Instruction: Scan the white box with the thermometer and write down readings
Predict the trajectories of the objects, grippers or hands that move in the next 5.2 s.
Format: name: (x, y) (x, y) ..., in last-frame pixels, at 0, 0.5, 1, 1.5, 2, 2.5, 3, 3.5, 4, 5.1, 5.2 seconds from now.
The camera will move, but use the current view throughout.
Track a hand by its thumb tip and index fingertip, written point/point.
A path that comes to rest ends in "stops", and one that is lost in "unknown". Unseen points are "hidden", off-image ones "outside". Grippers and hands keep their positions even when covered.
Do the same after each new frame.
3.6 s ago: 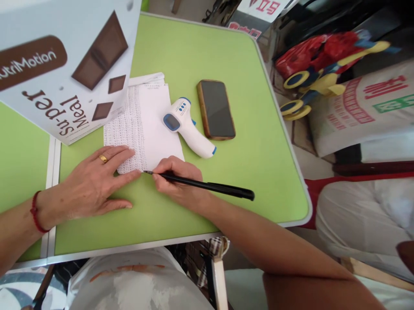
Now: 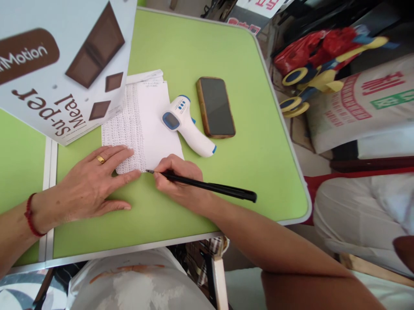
white NutriMotion box: (65, 56) (65, 56) (65, 56) (65, 56) (65, 56) (65, 56) (65, 56) (65, 56) (17, 38) (97, 124) (101, 125)
black pen: (202, 185) (206, 185) (200, 185) (199, 192) (172, 183) (157, 181) (158, 180) stops
white and blue infrared thermometer: (189, 129) (189, 129) (189, 129) (189, 129) (189, 129) (189, 129) (189, 129) (189, 129) (182, 125) (192, 173) (189, 176)
left hand: (131, 205)/(138, 173) (131, 205)/(138, 174) (131, 205)/(138, 174) (130, 206)/(136, 173) (125, 189)/(129, 168) (121, 186)/(126, 174) (120, 186)/(126, 175) unknown
right hand: (158, 175)/(160, 180) (159, 175)/(161, 179) (157, 176)/(160, 181) (165, 166)/(158, 163) (169, 160)/(152, 152) (168, 158)/(149, 154) (171, 158)/(151, 153) (176, 148)/(166, 133) (178, 136)/(185, 118) (190, 215)/(160, 190) (188, 218)/(160, 193)

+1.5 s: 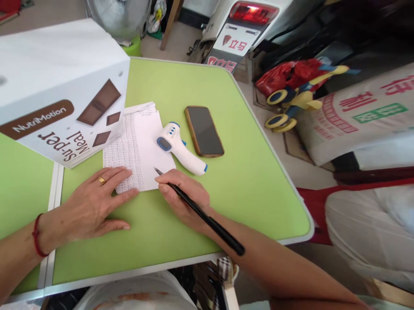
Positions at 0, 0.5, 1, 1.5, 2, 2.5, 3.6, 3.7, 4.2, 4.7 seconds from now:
white NutriMotion box: (67, 96) (67, 96) (67, 96) (67, 96) (67, 96) (49, 97) (103, 152) (106, 153) (95, 143) (97, 143)
black pen: (199, 211) (172, 202) (157, 200) (158, 199) stops
white and blue infrared thermometer: (180, 151) (180, 151) (180, 151) (180, 151) (180, 151) (176, 147) (182, 194) (180, 197) (150, 208) (150, 208)
left hand: (131, 226)/(137, 192) (126, 209)/(130, 189) (122, 206)/(126, 194) (121, 205)/(127, 195) unknown
right hand: (162, 186)/(156, 184) (167, 180)/(150, 173) (166, 178)/(149, 174) (168, 177)/(150, 173) (172, 169)/(163, 156) (174, 157)/(179, 141) (183, 233)/(157, 209) (182, 236)/(158, 212) (151, 234)/(145, 218) (149, 235)/(144, 226)

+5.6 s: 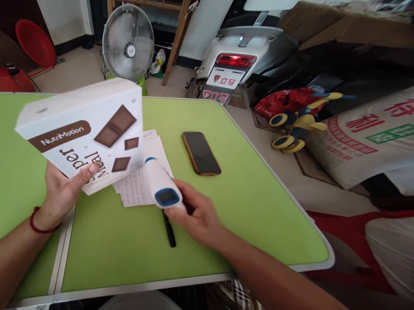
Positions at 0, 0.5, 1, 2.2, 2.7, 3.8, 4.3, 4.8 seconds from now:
white NutriMotion box: (87, 135) (72, 126) (89, 121) stops
black pen: (166, 220) (166, 220) (166, 220) (225, 207) (199, 170) (192, 183) stops
white and blue infrared thermometer: (162, 185) (188, 170) (191, 171) (200, 177) stops
stack of handwritten paper sheets: (138, 179) (138, 179) (138, 179) (136, 229) (135, 234) (131, 236) stops
left hand: (100, 164)/(83, 145) (97, 155)/(76, 138) (108, 185)/(61, 144) (140, 254)/(151, 205) (155, 239)/(148, 212) (149, 227)/(148, 199) stops
right hand: (164, 206)/(161, 184) (186, 176)/(190, 170) (188, 179)/(195, 171) (190, 181)/(179, 181) (165, 173)/(161, 173) (158, 179)/(162, 183) stops

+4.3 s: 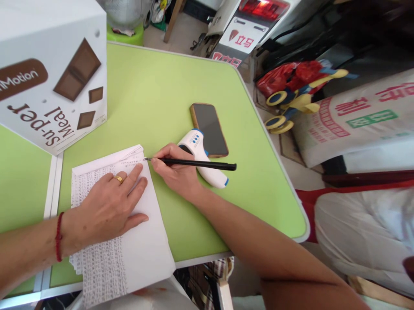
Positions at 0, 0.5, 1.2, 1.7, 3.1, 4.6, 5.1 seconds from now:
black pen: (192, 163) (191, 164) (194, 162) (192, 163) (204, 167) (203, 167) (194, 161)
stack of handwritten paper sheets: (122, 224) (122, 224) (122, 224) (122, 224) (122, 221) (128, 211) (128, 211)
left hand: (143, 211)/(142, 182) (142, 212)/(142, 182) (141, 210)/(142, 182) (141, 211)/(142, 182) (143, 218)/(139, 186) (146, 226)/(143, 181) (146, 224)/(143, 181)
right hand: (155, 159)/(159, 165) (153, 161)/(158, 167) (156, 160)/(161, 164) (155, 161)/(160, 165) (164, 153)/(164, 152) (164, 155)/(165, 152) (161, 154)/(159, 157)

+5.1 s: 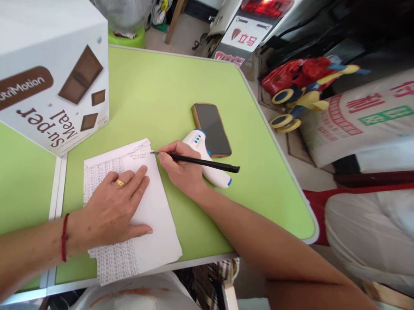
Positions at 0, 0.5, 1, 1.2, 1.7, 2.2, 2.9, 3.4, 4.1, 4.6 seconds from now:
black pen: (196, 161) (200, 161) (195, 162) (198, 161) (203, 163) (205, 171) (207, 166) (208, 166) (205, 166) (193, 157)
stack of handwritten paper sheets: (131, 211) (131, 211) (131, 211) (131, 211) (131, 211) (132, 208) (134, 205) stops
right hand: (163, 154)/(161, 157) (164, 154)/(162, 157) (160, 156)/(159, 158) (162, 154)/(161, 155) (164, 155)/(165, 154) (163, 160)/(164, 159) (168, 153)/(171, 149) (169, 153)/(170, 149) (167, 152)/(168, 150) (161, 151)/(160, 151)

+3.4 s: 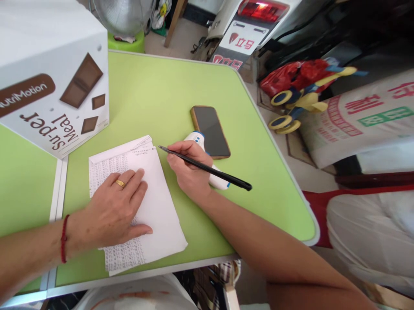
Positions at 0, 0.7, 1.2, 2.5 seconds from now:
black pen: (206, 168) (204, 167) (192, 159) (190, 160)
right hand: (168, 155)/(169, 151) (167, 154)/(167, 152) (160, 153)/(160, 153) (159, 154)/(157, 153)

